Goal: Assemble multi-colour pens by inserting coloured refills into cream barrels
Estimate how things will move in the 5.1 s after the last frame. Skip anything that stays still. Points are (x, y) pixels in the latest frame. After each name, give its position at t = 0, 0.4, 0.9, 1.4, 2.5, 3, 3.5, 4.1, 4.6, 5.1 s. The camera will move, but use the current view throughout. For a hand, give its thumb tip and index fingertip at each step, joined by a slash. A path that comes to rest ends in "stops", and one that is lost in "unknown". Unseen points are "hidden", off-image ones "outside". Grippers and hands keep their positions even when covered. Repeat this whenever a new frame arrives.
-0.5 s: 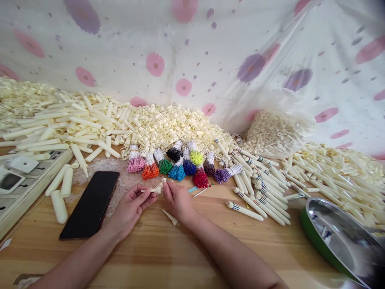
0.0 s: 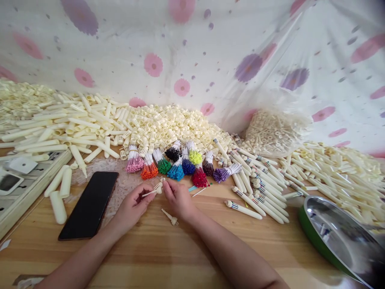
cream plastic pen plunger with knob: (154, 191) (155, 189) (154, 188) (156, 189) (177, 205) (180, 214) stops
cream plastic pen plunger with knob: (75, 165) (75, 165) (75, 165) (75, 165) (75, 165) (102, 170) (129, 176) (169, 191) (169, 194) (170, 202)
left hand: (157, 192)/(153, 196) (155, 187)/(153, 195) (157, 189)/(154, 194) (154, 187)/(149, 202) (79, 166)/(76, 163) unknown
right hand: (163, 183)/(164, 195) (163, 182)/(164, 194) (164, 182)/(164, 193) (163, 183)/(163, 195) (178, 195)/(181, 199) (141, 211)/(139, 208) (165, 192)/(161, 192) (175, 190)/(172, 192) (176, 190)/(175, 198) (175, 196)/(175, 202)

